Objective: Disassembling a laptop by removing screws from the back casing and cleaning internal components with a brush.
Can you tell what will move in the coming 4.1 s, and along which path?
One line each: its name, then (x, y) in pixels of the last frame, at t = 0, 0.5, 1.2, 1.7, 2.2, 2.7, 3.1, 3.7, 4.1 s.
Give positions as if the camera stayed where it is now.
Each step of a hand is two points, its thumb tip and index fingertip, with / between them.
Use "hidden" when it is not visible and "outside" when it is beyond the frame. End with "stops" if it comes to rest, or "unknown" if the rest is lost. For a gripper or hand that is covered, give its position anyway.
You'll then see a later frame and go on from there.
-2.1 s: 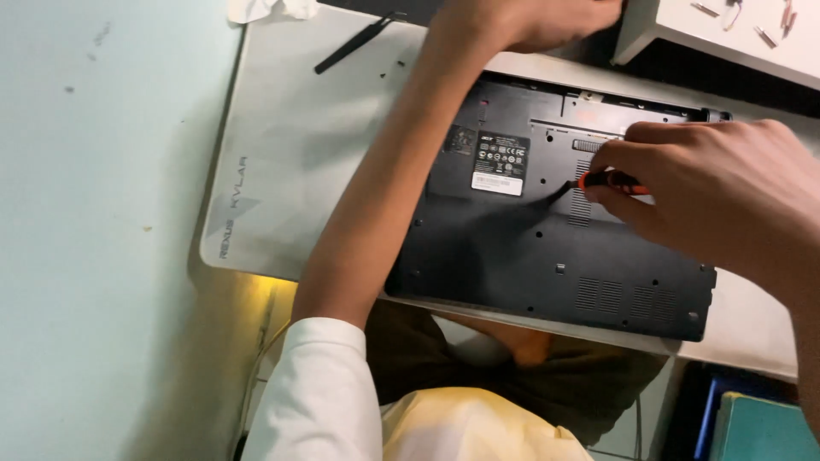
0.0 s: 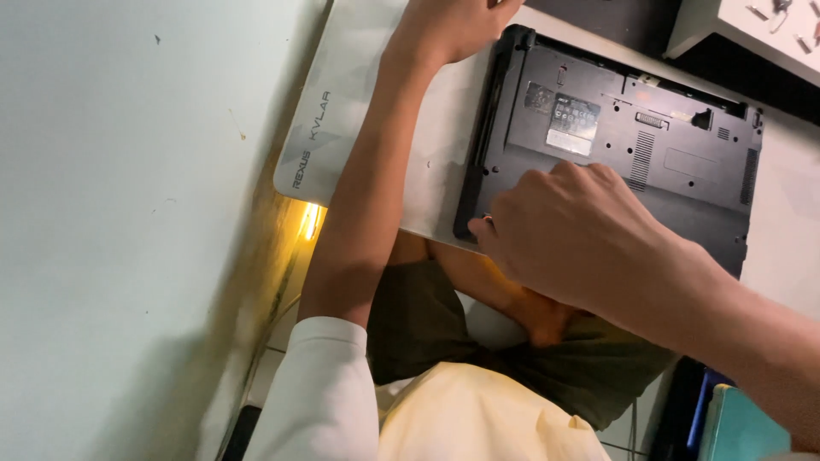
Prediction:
orange and black screwdriver: (488, 223) (496, 243) (510, 276) (504, 269) (498, 262) (500, 265) (503, 267) (506, 240) (554, 209)
left hand: outside/(497, 8) (508, 24)/(500, 35) (436, 17)/(457, 9) (453, 25)/(460, 28) (469, 26)/(477, 34) (472, 21)/(481, 29) (470, 20)/(478, 29) (473, 17)/(476, 26) (478, 18)/(478, 28)
right hand: (498, 220)/(528, 231) (486, 243)/(493, 256) (519, 279)/(508, 259) (476, 265)/(497, 240) (490, 273)/(499, 236) (510, 267)/(500, 246) (484, 273)/(506, 244) (482, 256)/(517, 238) (544, 231)/(550, 204)

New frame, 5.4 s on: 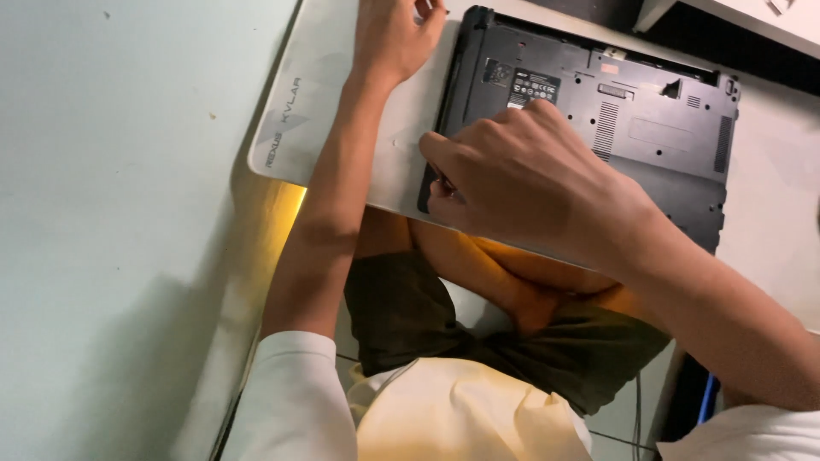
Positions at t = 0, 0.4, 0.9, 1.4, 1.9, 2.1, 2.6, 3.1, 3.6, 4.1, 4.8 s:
orange and black screwdriver: (446, 187) (440, 188) (436, 182) (427, 179) (446, 177) (454, 180) (445, 175) (559, 25) outside (605, 18) (623, 7)
left hand: (441, 4)/(433, 11) (438, 6)/(432, 10) (439, 8)/(433, 11) (436, 11)/(430, 14) (434, 11)/(431, 11) (435, 13)/(432, 13) (436, 11)/(431, 12) (476, 31)/(489, 48) outside/(445, 5) (431, 9)/(433, 13) (447, 14)/(449, 10)
right hand: (444, 178)/(478, 173) (447, 177)/(469, 180) (430, 191)/(459, 182) (429, 188)/(429, 165) (448, 180)/(444, 161) (431, 187)/(436, 156) (434, 185)/(450, 173) (554, 25)/(561, 8) outside (614, 14)/(614, 10) (631, 2)/(633, 1)

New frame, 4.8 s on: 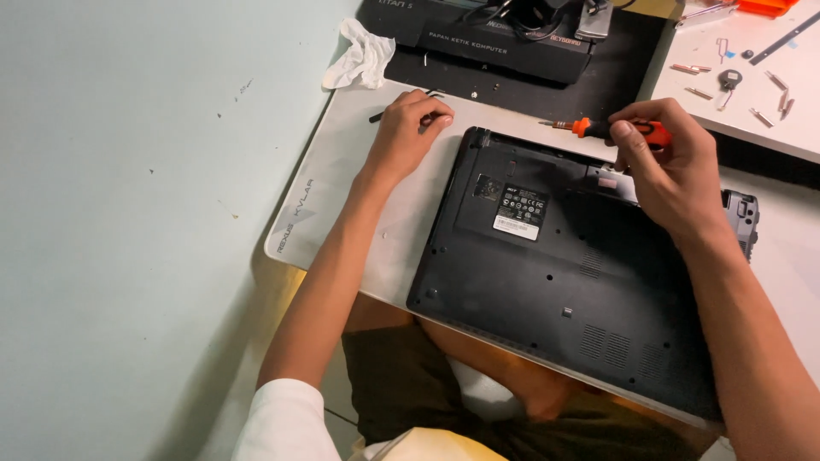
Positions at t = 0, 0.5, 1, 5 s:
left hand: (447, 121)/(449, 117) (445, 126)/(445, 121) (471, 95)/(469, 101) (497, 147)/(481, 168)

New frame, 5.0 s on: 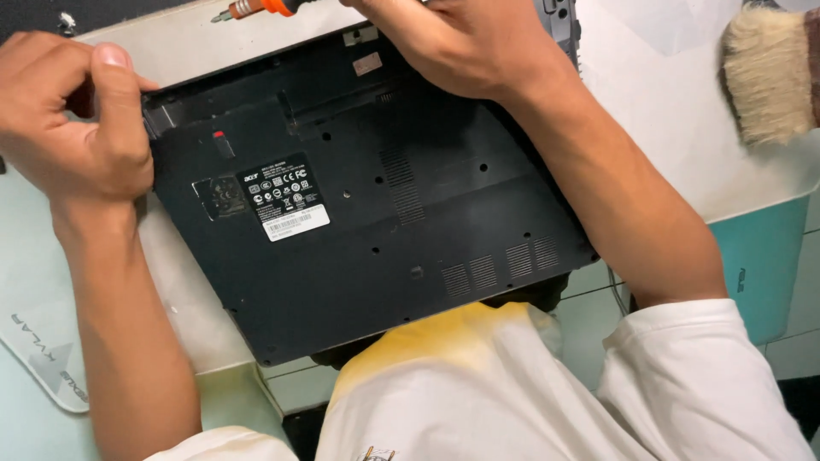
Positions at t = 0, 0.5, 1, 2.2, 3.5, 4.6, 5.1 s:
orange and black screwdriver: hidden hidden hidden (374, 47) (402, 29) hidden hidden
left hand: (113, 43)/(138, 92) (108, 5)/(97, 88) (100, 35)/(98, 89) (129, 64)/(135, 104) (129, 60)/(132, 101) (78, 35)/(130, 94) (67, 37)/(124, 96)

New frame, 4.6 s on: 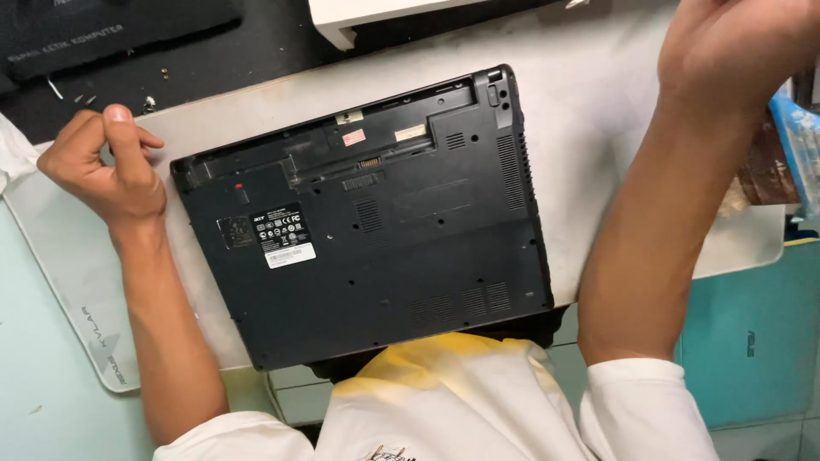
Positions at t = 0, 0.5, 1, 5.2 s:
left hand: (120, 105)/(158, 144) (113, 107)/(155, 145) (119, 116)/(154, 162) (183, 116)/(204, 147)

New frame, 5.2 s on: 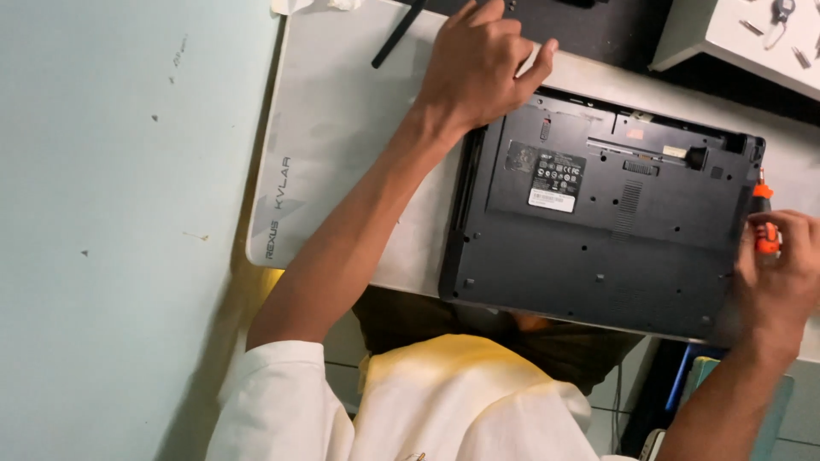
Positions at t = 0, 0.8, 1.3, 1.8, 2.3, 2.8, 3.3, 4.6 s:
orange and black screwdriver: (762, 215) outside outside outside outside outside outside hidden
left hand: (553, 39)/(508, 75) (589, 74)/(545, 55) unknown
right hand: (755, 228)/(765, 218) (634, 308)/(718, 239) (584, 306)/(624, 246) (661, 210)/(691, 178) (643, 172)/(683, 140) (640, 173)/(689, 142) (646, 166)/(696, 138) (766, 75)/(774, 101)

